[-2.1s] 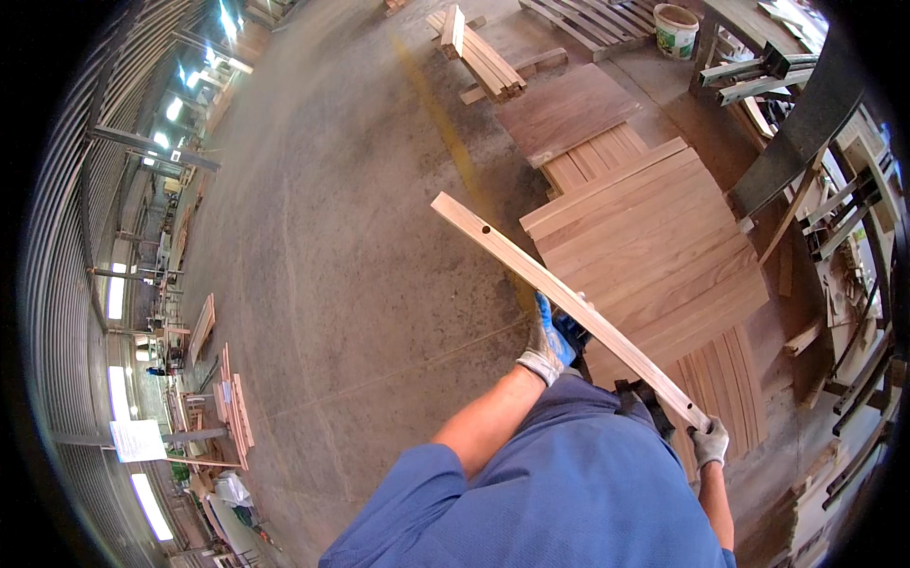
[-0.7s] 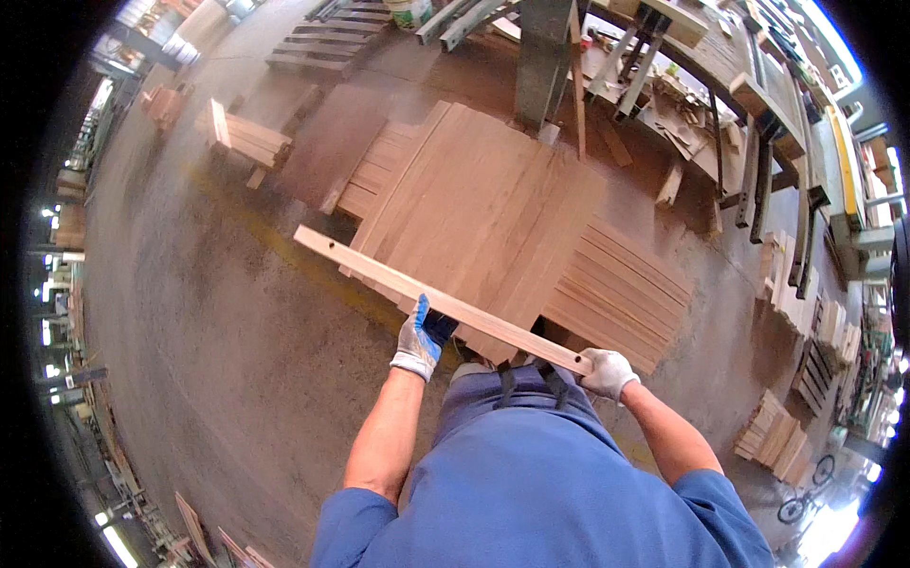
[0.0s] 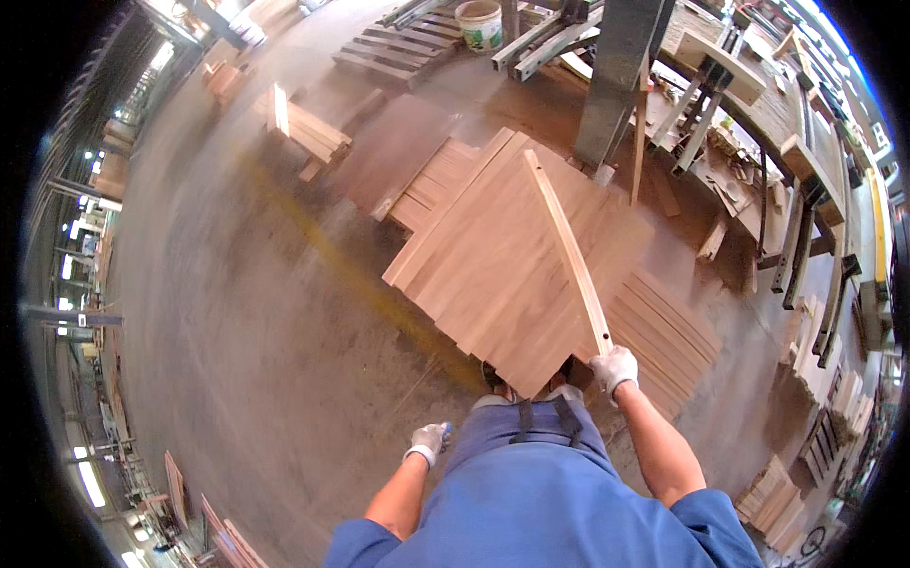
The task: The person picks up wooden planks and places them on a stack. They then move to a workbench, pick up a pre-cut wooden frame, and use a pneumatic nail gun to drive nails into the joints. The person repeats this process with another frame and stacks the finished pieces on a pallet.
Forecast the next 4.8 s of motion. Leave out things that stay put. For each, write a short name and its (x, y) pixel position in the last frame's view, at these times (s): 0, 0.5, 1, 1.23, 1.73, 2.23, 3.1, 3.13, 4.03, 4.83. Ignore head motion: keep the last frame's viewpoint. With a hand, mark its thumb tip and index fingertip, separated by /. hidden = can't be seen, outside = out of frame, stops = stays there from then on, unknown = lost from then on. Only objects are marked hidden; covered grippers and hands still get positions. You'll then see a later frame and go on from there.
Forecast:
light wooden slat with two holes: (572, 248) (548, 228) (544, 243) (539, 249) stops
left hand: (446, 419)/(449, 427) (460, 435)/(459, 435) (459, 436)/(458, 436) (456, 435)/(455, 436) (451, 416)/(451, 416) (449, 421)/(450, 420) (453, 473)/(450, 469) (450, 474)/(449, 470) (377, 496)/(375, 495) (348, 427)/(348, 427)
right hand: (595, 359)/(606, 360) (559, 331)/(570, 330) (555, 359)/(566, 350) (568, 377)/(576, 368) (580, 443)/(585, 440) (562, 454)/(566, 452) (556, 506)/(557, 505) (552, 505)/(553, 503) (471, 480)/(479, 478) (469, 406)/(476, 408)

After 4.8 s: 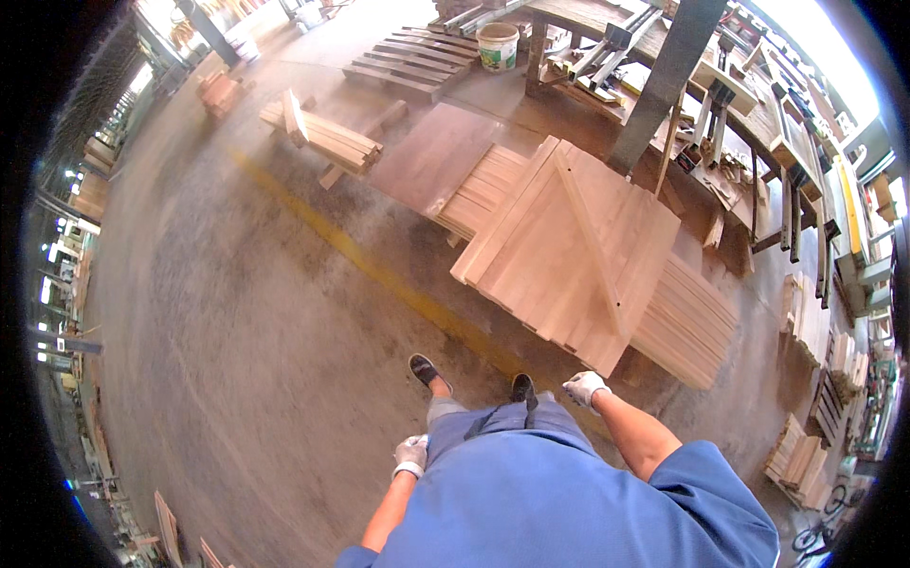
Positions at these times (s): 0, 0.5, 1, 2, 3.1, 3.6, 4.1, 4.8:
dark brown wooden panel: (434, 156) (434, 156) (434, 156) (434, 156) (434, 156) (434, 156) (439, 162) (415, 143)
left hand: (427, 437)/(425, 438) (371, 392)/(376, 395) (359, 385)/(362, 390) (326, 239)/(325, 244) (321, 237)/(320, 240) (336, 246)/(331, 235) (343, 245)/(334, 229) (344, 242)/(335, 227)
right hand: (564, 385)/(567, 389) (495, 360)/(501, 363) (473, 328)/(480, 332) (441, 274)/(440, 281) (387, 279)/(389, 288) (406, 260)/(409, 270) (430, 230)/(436, 241) (396, 176)/(396, 182)

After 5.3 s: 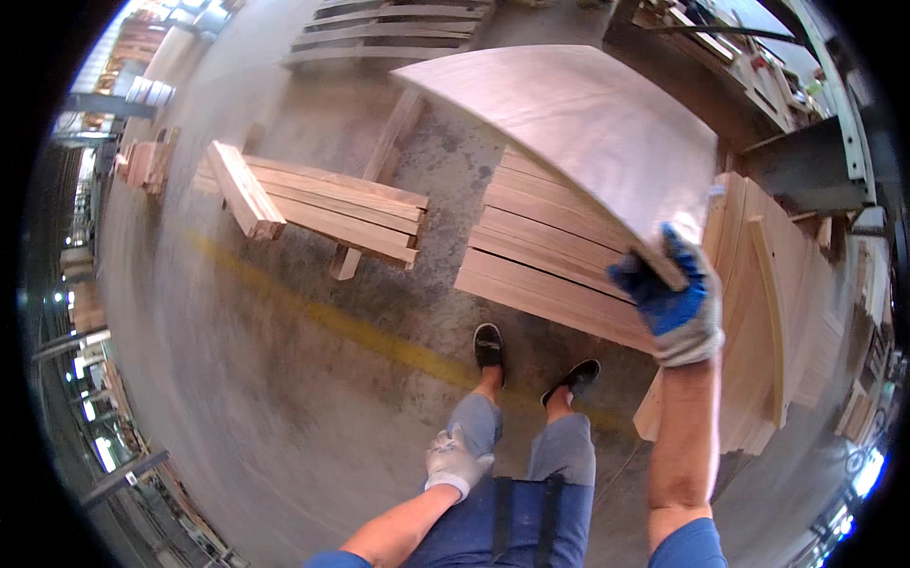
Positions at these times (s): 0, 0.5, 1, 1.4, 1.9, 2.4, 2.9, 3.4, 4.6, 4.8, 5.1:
dark brown wooden panel: (590, 131) (635, 203) (574, 299) (555, 246) (579, 230) stops
left hand: (488, 458)/(453, 426) (492, 455)/(456, 426) (479, 451)/(452, 426) (458, 456)/(440, 441) (454, 457)/(440, 445) (452, 453)/(441, 441) (473, 448)/(461, 433) (503, 450)/(493, 433) (482, 508)/(480, 513) outside unknown
right hand: (679, 238)/(659, 232) (709, 303)/(697, 308) (641, 465)/(633, 429) (615, 407)/(603, 394) (578, 415)/(579, 419) (587, 462)/(586, 460) (619, 482)/(615, 482) (629, 493)/(625, 493) (553, 519)/(549, 517) (548, 523)/(543, 520) (541, 522)/(538, 519)

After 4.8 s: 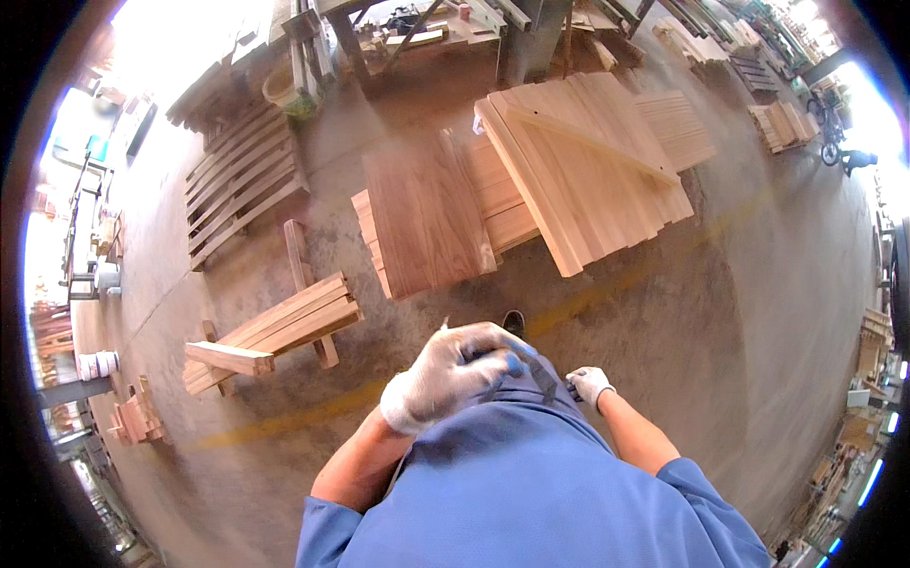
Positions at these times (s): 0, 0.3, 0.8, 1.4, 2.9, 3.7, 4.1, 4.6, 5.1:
left hand: (505, 367)/(522, 360) (604, 564)/(671, 536) outside (532, 377)/(550, 350) (405, 398)/(408, 405) (542, 387)/(532, 387) (585, 361)/(574, 358) (664, 267)/(658, 270) (650, 299)/(641, 302)
right hand: (567, 377)/(565, 380) (565, 383)/(565, 385) (569, 377)/(569, 381) (564, 369)/(564, 372) (559, 404)/(563, 404) (636, 432)/(631, 439) (631, 431)/(629, 435) (706, 379)/(703, 386) (739, 337)/(734, 340)

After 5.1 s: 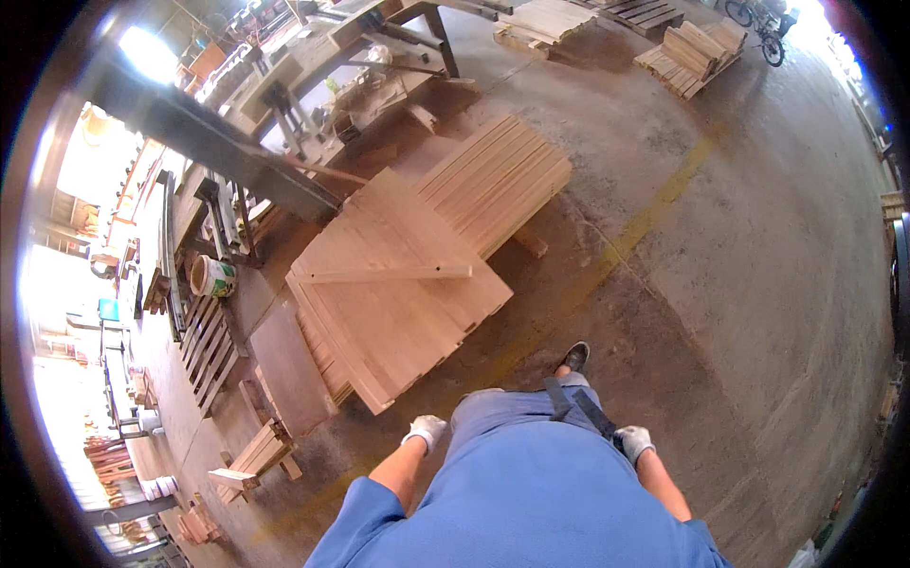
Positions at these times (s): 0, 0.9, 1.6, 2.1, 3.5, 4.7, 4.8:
left hand: (445, 428)/(443, 429) (573, 300)/(567, 307) (605, 255)/(604, 263) (652, 236)/(651, 247) (643, 213)/(639, 222) (569, 293)/(572, 297) (566, 294)/(570, 298)
right hand: (616, 433)/(611, 437) (698, 320)/(703, 323) (695, 183)/(703, 191) (674, 140)/(678, 144) (669, 131)/(672, 135) (645, 178)/(652, 181) (642, 179)/(649, 182)

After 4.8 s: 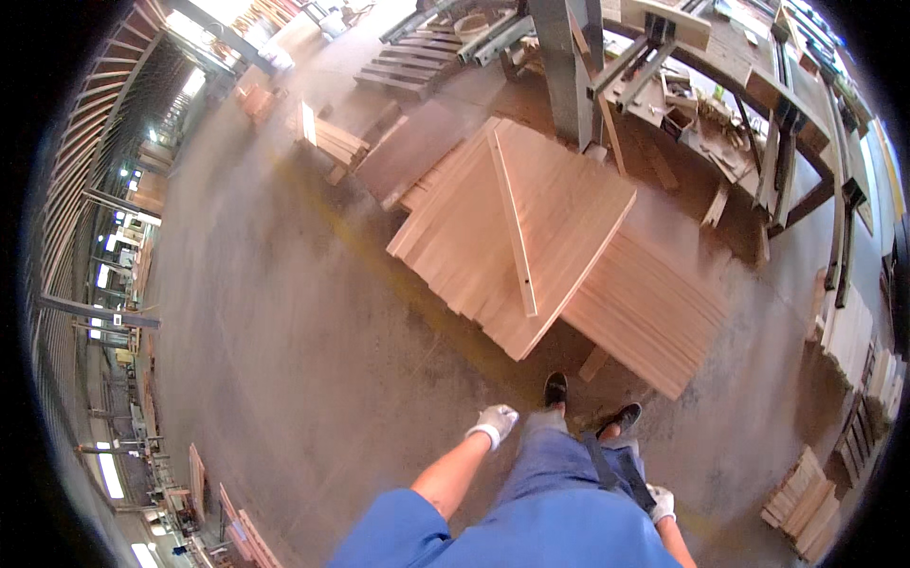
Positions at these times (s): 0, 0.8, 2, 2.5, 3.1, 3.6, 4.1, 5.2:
light wooden slat with two holes: (513, 220) (513, 220) (494, 229) (499, 223) (511, 230) stops
left hand: (516, 415)/(514, 417) (530, 366)/(524, 370) (495, 312)/(511, 309) (495, 308)/(496, 313) (526, 408)/(524, 409) (522, 422)/(523, 423) (614, 464)/(604, 460) (579, 561)/(577, 560)
right hand: (645, 486)/(645, 491) (607, 501)/(624, 495) (609, 496)/(621, 496) (607, 499)/(619, 497) (604, 485)/(616, 488) (651, 498)/(655, 502) (670, 536)/(663, 542) (713, 536)/(711, 539)

